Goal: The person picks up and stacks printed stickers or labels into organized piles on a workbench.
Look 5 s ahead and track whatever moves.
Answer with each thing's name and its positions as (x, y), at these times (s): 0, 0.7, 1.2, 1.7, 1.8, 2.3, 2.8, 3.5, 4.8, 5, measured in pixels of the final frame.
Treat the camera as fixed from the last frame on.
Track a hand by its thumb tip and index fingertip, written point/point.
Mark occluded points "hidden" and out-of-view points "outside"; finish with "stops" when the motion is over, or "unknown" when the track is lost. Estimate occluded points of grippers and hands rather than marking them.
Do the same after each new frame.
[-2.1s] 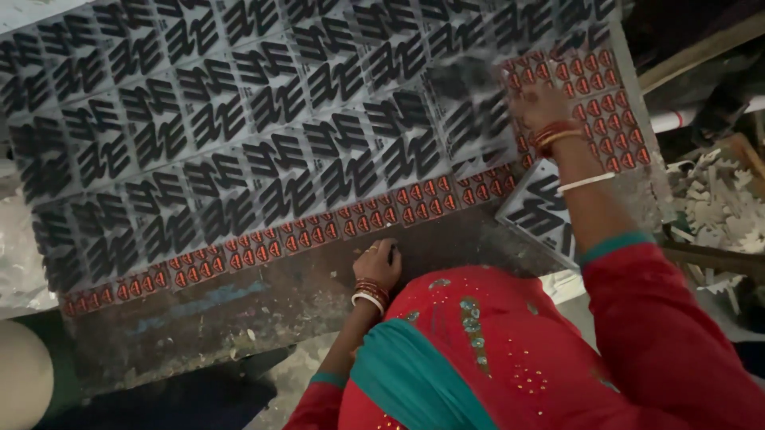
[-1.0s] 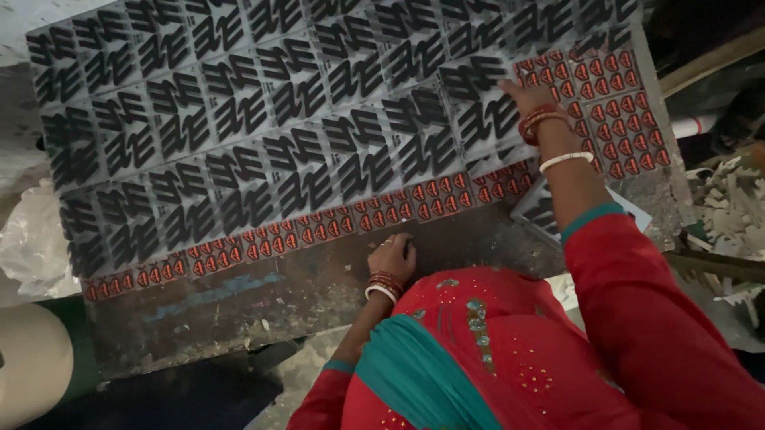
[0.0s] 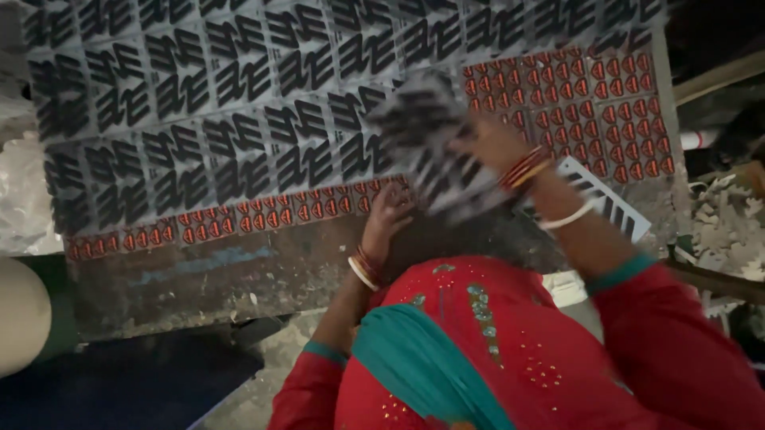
bunch of black logo sticker sheets: (436, 149) (318, 244) (334, 234) (319, 243) (319, 244) (324, 241) (329, 243) (327, 241) stops
black logo sticker sheet: (432, 120) (440, 126) (462, 128) (488, 114) (475, 104) (424, 135) (426, 134) (427, 132) (383, 187) (325, 238)
left hand: (390, 206)/(392, 185) (313, 253)/(298, 244) (327, 245)/(310, 229) (311, 253)/(298, 239) (311, 252)/(298, 236) (317, 256)/(304, 243) (322, 259)/(303, 242) (322, 256)/(306, 240) (295, 238)/(314, 228) (319, 252)/(307, 238)
right hand: (449, 146)/(449, 113) (454, 128)/(487, 120) (481, 125)/(500, 114) (510, 105)/(513, 91) (494, 103)/(500, 87) (453, 100)/(478, 125) (443, 111)/(455, 121) (441, 119)/(463, 123) (396, 178)/(402, 155) (415, 152)/(425, 154)

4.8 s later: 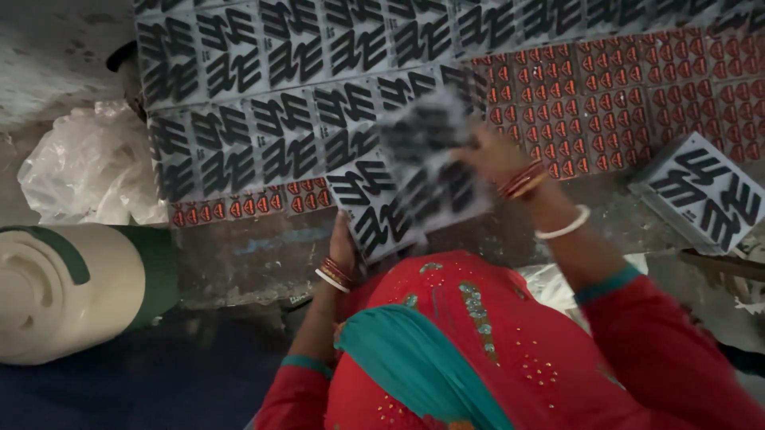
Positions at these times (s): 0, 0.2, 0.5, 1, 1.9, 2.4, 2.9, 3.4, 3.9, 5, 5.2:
bunch of black logo sticker sheets: (373, 209) (369, 213) (371, 219) (370, 216) (376, 217) (374, 210) (377, 208) (365, 200) (412, 181) (445, 174) (450, 185)
black logo sticker sheet: (436, 161) (370, 213) hidden hidden hidden hidden hidden hidden hidden hidden hidden
black logo sticker sheet: hidden (450, 117) (437, 124) (436, 122) (449, 119) (429, 111) (435, 112) (378, 196) hidden hidden hidden
left hand: (341, 212)/(358, 203) (364, 227)/(351, 213) (367, 232)/(352, 219) (368, 231)/(356, 219) (377, 228)/(362, 217) (347, 216)/(357, 208) (376, 217)/(373, 209) (352, 201)/(366, 192) (419, 200)/(404, 182) (428, 200)/(397, 168) (416, 201)/(405, 177)
right hand: (453, 152)/(459, 128) (469, 125)/(478, 127) (451, 114)/(467, 121) (444, 108)/(454, 117) (458, 115)/(465, 78) (436, 159)/(439, 134) (443, 154)/(444, 148) (406, 237)/(405, 228) (478, 185)/(459, 179) (479, 191)/(490, 154) (483, 197)/(487, 164)

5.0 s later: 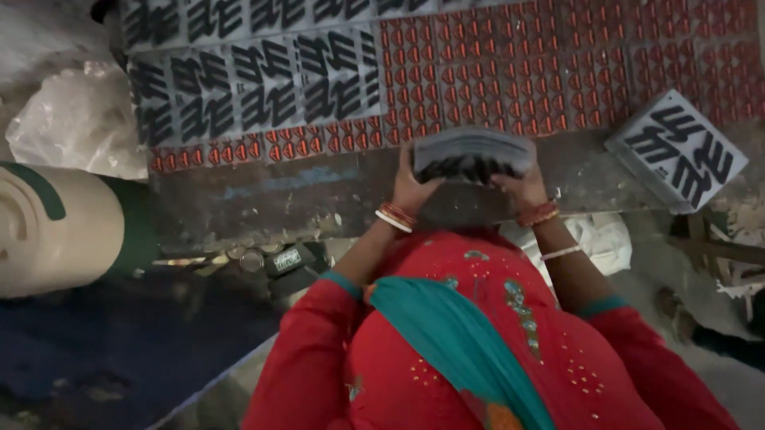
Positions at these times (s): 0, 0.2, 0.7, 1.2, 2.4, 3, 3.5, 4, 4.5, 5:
bunch of black logo sticker sheets: (472, 158) (474, 171) (536, 188) (637, 170) (699, 222) hidden hidden hidden hidden hidden
bunch of black logo sticker sheets: (353, 74) (353, 74) (353, 74) (353, 74) (353, 74) (413, 52) (426, 65) (412, 55) (427, 43) (376, 81)
black logo sticker sheets: (152, 102) (152, 102) (152, 102) (152, 102) (152, 102) (185, 39) (206, 67) (200, 74) outside (201, 47)
left hand: (443, 183)/(417, 145) (430, 182)/(423, 155) (479, 192)/(481, 149) (576, 162)/(565, 125) (341, 160)/(339, 153) (252, 126)/(243, 121) (219, 96)/(214, 108) (217, 108)/(211, 120) (188, 57)/(160, 40) (227, 94)/(214, 100)
right hand: (496, 181)/(512, 145) (497, 188)/(507, 155) (542, 226)/(556, 203) (639, 210)/(641, 197) (462, 150)/(465, 145) (433, 73)/(445, 83) (449, 75)/(457, 82) (453, 72)/(462, 35) (455, 55)/(467, 28) (436, 85)/(442, 69)

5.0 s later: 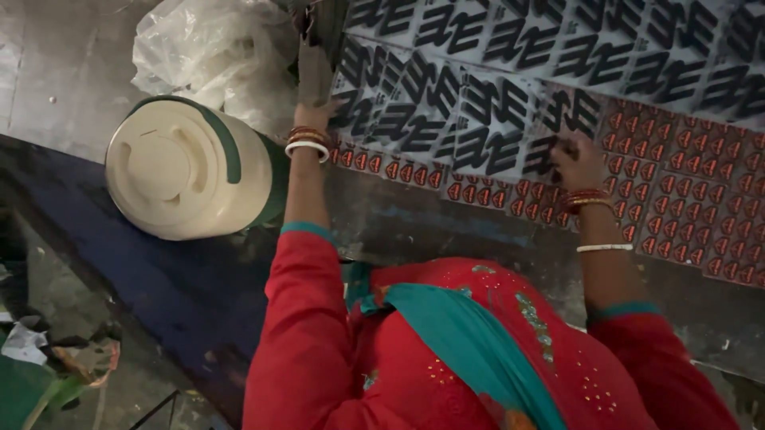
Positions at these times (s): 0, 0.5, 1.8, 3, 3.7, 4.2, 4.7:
bunch of black logo sticker sheets: (493, 125) (493, 125) (463, 124) (495, 119) (435, 189) (431, 190) (441, 183)
black logo sticker sheets: (353, 90) (349, 81) (397, 114) (386, 101) (434, 190) hidden hidden
black logo sticker sheet: (564, 131) (564, 131) (564, 131) (564, 131) (564, 131) (543, 129) (450, 182)
left hand: (336, 99)/(321, 100) (323, 84)/(324, 64) (384, 113)/(370, 122) (348, 105)/(346, 74) (392, 173)/(413, 168) (419, 198)/(414, 178) (420, 180)/(416, 175)
right hand: (553, 147)/(564, 131) (554, 148)/(555, 139) (498, 121)/(504, 125) (519, 121)/(519, 97) (452, 190)/(453, 166) (519, 177)/(518, 154) (450, 229)/(446, 217)

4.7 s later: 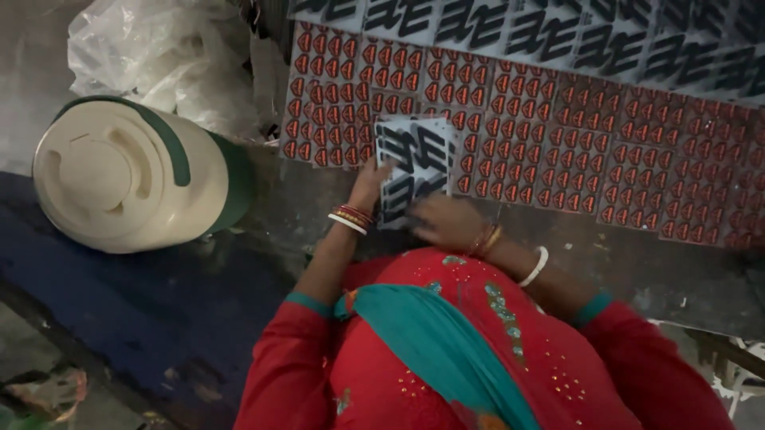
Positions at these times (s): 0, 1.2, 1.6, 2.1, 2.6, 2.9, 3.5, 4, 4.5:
bunch of black logo sticker sheets: (414, 170) (471, 167) (475, 165) (498, 205) outside (701, 314) (707, 325) stops
red logo sticker sheet: hidden hidden hidden hidden outside outside outside (747, 249) (718, 208)
left hand: (392, 168)/(387, 163) (434, 183)/(419, 145) (438, 177)/(428, 142) (452, 203)/(461, 179) (486, 229)/(496, 211) (525, 250)/(535, 235) (504, 233)/(511, 224) stops
right hand: (422, 216)/(417, 204) (505, 177)/(516, 143) (509, 181)/(516, 150) (530, 233)/(558, 209) (753, 379)/outside (701, 359)/(727, 344) outside (762, 259)/(759, 254) (728, 234)/(725, 226)

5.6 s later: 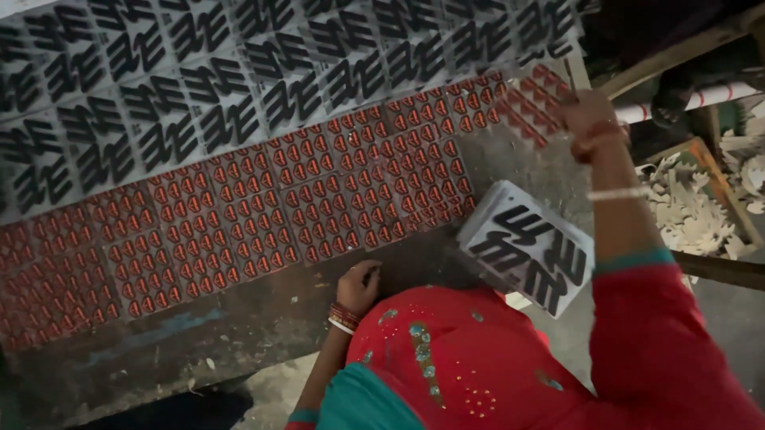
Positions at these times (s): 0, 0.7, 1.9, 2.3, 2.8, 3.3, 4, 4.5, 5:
red logo sticker sheet: (534, 105) (428, 162) (428, 162) hidden hidden hidden hidden hidden hidden
bunch of red logo sticker sheets: (472, 105) (467, 102) (434, 103) (417, 173) (410, 183) (390, 207) (393, 177) (370, 197) (381, 196)
left hand: (376, 271)/(377, 261) (381, 268)/(381, 258) (388, 270)/(388, 259) (383, 275)/(384, 266) (349, 269)/(355, 257) (350, 275)/(353, 261) (352, 261)/(357, 246) (351, 260)/(358, 242) (359, 259)/(363, 240)
right hand: (559, 120)/(558, 103) (479, 85)/(497, 94) (442, 81)/(452, 84) (439, 166)/(447, 147) (421, 183)/(436, 193) (400, 199)/(407, 188) (410, 176)/(425, 157) (389, 202)/(412, 202) (395, 202)/(412, 191)

